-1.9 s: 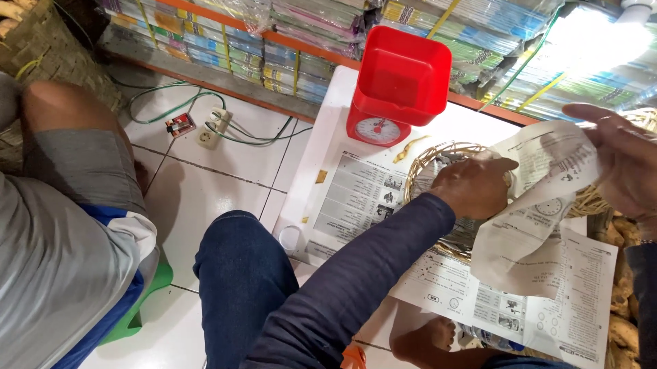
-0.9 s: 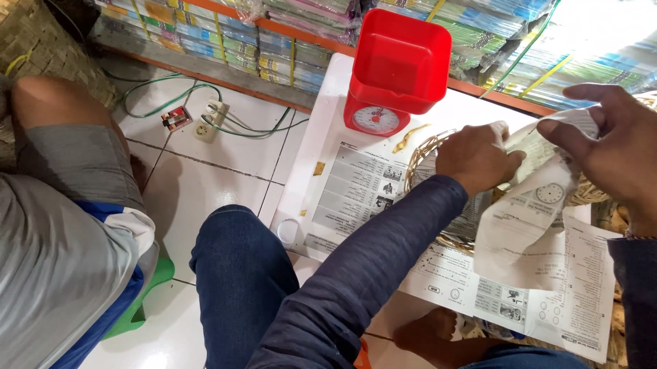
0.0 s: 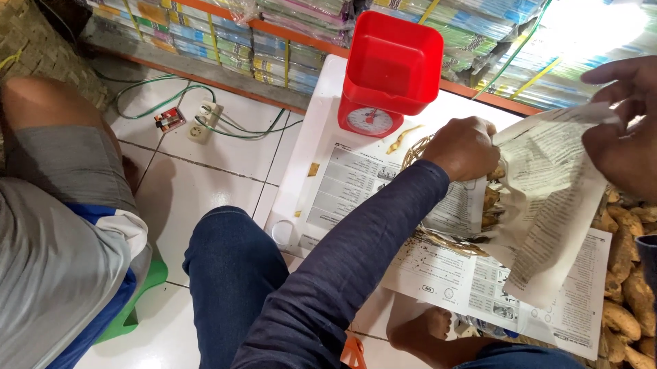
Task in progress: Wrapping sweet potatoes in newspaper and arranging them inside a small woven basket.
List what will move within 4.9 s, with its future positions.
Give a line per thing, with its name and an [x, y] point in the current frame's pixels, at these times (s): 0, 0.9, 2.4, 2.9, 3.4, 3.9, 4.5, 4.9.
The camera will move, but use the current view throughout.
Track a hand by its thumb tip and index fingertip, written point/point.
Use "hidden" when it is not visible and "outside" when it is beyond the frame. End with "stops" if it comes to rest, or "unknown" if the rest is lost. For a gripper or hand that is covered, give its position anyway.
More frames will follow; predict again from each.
printed paper sheet with clock diagrams: [549, 195] [499, 201] [490, 215] [563, 201] [569, 210] [602, 241] stops
small paper-lined woven basket: [459, 197] [459, 197] [459, 197] [459, 197] [472, 194] [493, 192] [499, 214] [496, 214]
left hand: [486, 153]/[493, 151] [508, 148]/[498, 133] [479, 144]/[471, 141] [496, 134]/[460, 129] [452, 173]/[414, 191] [442, 212]/[425, 230] [446, 169]/[429, 185] [414, 191]/[431, 166]
right hand: [603, 129]/[591, 77] [542, 117]/[551, 93] [513, 160]/[510, 141] [525, 146]/[520, 147] [509, 160]/[508, 147] [524, 179]/[517, 176] [526, 243]/[509, 249] [535, 241]/[571, 162]

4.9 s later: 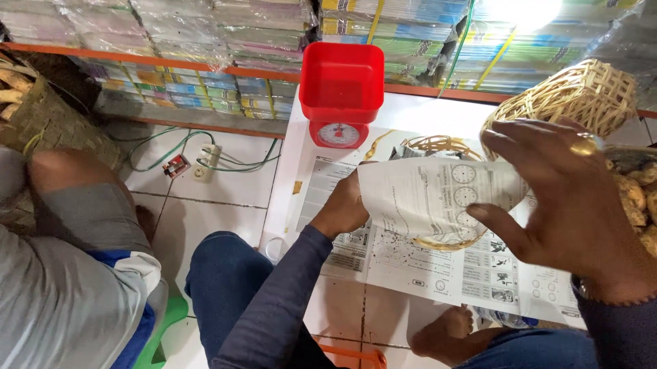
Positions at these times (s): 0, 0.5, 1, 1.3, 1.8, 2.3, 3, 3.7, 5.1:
printed paper sheet with clock diagrams: [436, 198] [450, 185] [458, 190] [465, 187] [461, 175] [476, 179] [488, 173] [472, 191] [451, 184]
small paper-lined woven basket: [439, 194] [424, 201] [433, 202] [444, 197] [442, 202] [442, 204] [441, 198] stops
left hand: [379, 188]/[391, 163] [419, 235]/[405, 166] [424, 233]/[402, 217] [400, 217]/[396, 185] [393, 210]/[375, 175] [407, 221]/[376, 176] [401, 210]/[379, 182] [395, 229]/[413, 226] [410, 197]/[382, 172]
right hand: [471, 211]/[485, 136] [508, 169]/[516, 179] [504, 170]/[516, 169] [565, 107]/[534, 88] [498, 203]/[482, 186] [501, 216]/[498, 223] [503, 203]/[493, 176] [512, 224]/[510, 225] [481, 227]/[476, 212]

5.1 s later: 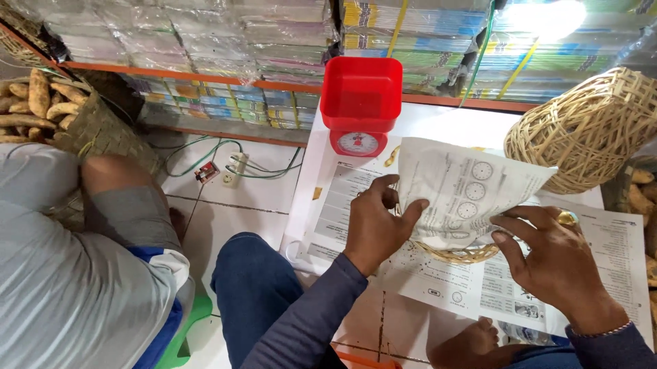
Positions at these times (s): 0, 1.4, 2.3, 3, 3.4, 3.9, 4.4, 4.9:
printed paper sheet with clock diagrams: [462, 193] [468, 202] [454, 201] [464, 196] [466, 214] [462, 216] [458, 216] [456, 207]
left hand: [424, 205]/[397, 181] [439, 181]/[461, 171] [442, 262]/[441, 235] [504, 272]/[477, 229] [497, 158]/[501, 141] [517, 188]/[481, 165] [535, 197]/[516, 191] [488, 229]/[505, 185]
right hand: [499, 238]/[494, 223] [499, 244]/[495, 228] [483, 261]/[491, 228] [491, 245]/[490, 241] [495, 249]/[492, 245] [498, 254]/[493, 246] [495, 251]/[490, 244] [496, 248]/[490, 233]

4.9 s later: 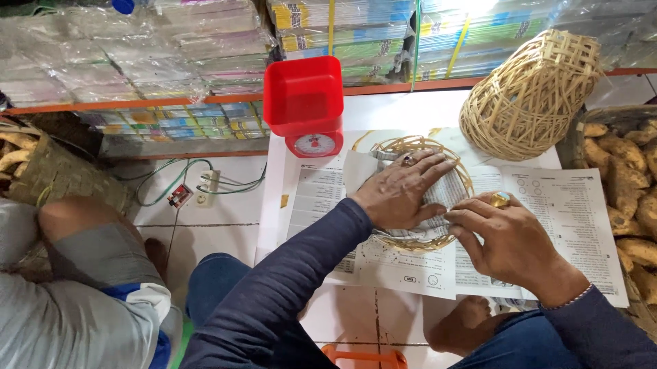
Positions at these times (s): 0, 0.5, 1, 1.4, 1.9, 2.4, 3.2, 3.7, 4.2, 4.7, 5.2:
printed paper sheet with clock diagrams: [411, 193] [395, 185] [404, 186] [404, 186] [404, 186] [404, 183] [404, 188] [400, 188] [402, 196] stops
left hand: [445, 209]/[454, 163] [355, 172]/[337, 176] [361, 169]/[355, 165] [365, 168]/[354, 170] [360, 159]/[354, 162] [351, 159]/[347, 156] [364, 159]/[349, 158] [360, 164]/[347, 164] [356, 168]/[354, 163] [345, 168]/[343, 156] [346, 169]/[350, 163]
right hand: [452, 227]/[446, 213] [408, 202]/[408, 190] [436, 192]/[444, 167] [434, 196]/[446, 168] [430, 196]/[442, 170] [436, 181]/[453, 155] [443, 167]/[448, 153] [425, 167]/[426, 154] [381, 169]/[374, 152] [380, 171]/[381, 157] [376, 165]/[370, 142]

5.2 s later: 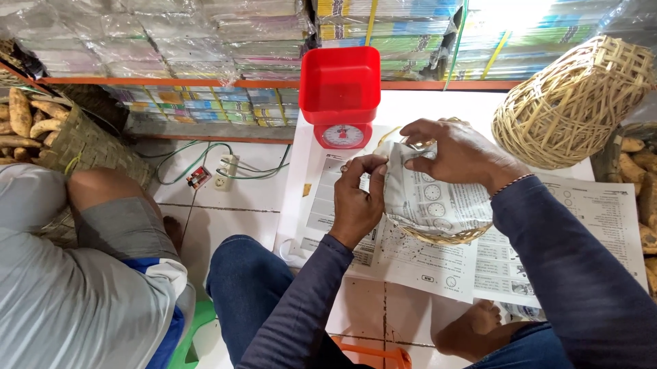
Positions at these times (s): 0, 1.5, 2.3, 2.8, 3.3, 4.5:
printed paper sheet with clock diagrams: [433, 195] [431, 196] [428, 190] [439, 192] [442, 188] [451, 191]
left hand: [380, 165]/[384, 159] [394, 181]/[389, 174] [409, 199]/[391, 181] [416, 214]/[410, 188] [425, 195]/[423, 157] [480, 216]/[464, 157]
right hand: [409, 163]/[404, 139] [397, 159]/[398, 136] [431, 197]/[433, 189] [466, 216]/[463, 203] [451, 201]/[456, 196] [485, 237]/[481, 224]

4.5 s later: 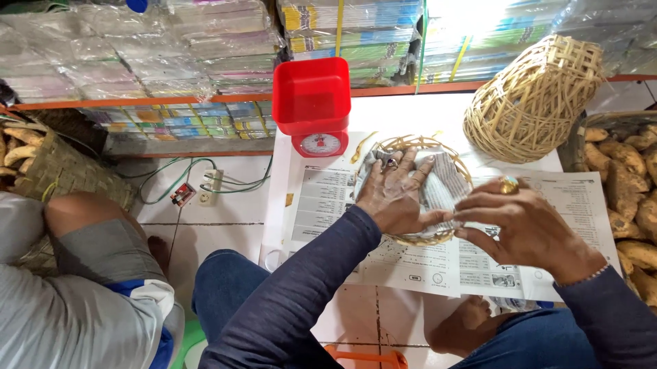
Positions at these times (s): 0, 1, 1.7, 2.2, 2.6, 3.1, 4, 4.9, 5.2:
printed paper sheet with clock diagrams: [423, 189] [410, 190] [409, 190] [409, 193] [411, 187] [407, 191] [408, 191] [414, 188] [414, 189]
left hand: [451, 211]/[433, 156] [395, 215]/[391, 179] [382, 229]/[374, 202] [381, 247]/[375, 238] [400, 223]/[397, 173] [400, 230]/[389, 170] [368, 203]/[345, 220] [380, 220]/[351, 241] [387, 219]/[346, 238]
right hand: [457, 231]/[453, 218] [433, 216]/[429, 175] [448, 225]/[452, 217] [452, 235]/[455, 231] [416, 226]/[413, 157] [413, 226]/[413, 155] [444, 183]/[445, 176] [465, 196]/[460, 178] [458, 205]/[446, 197]

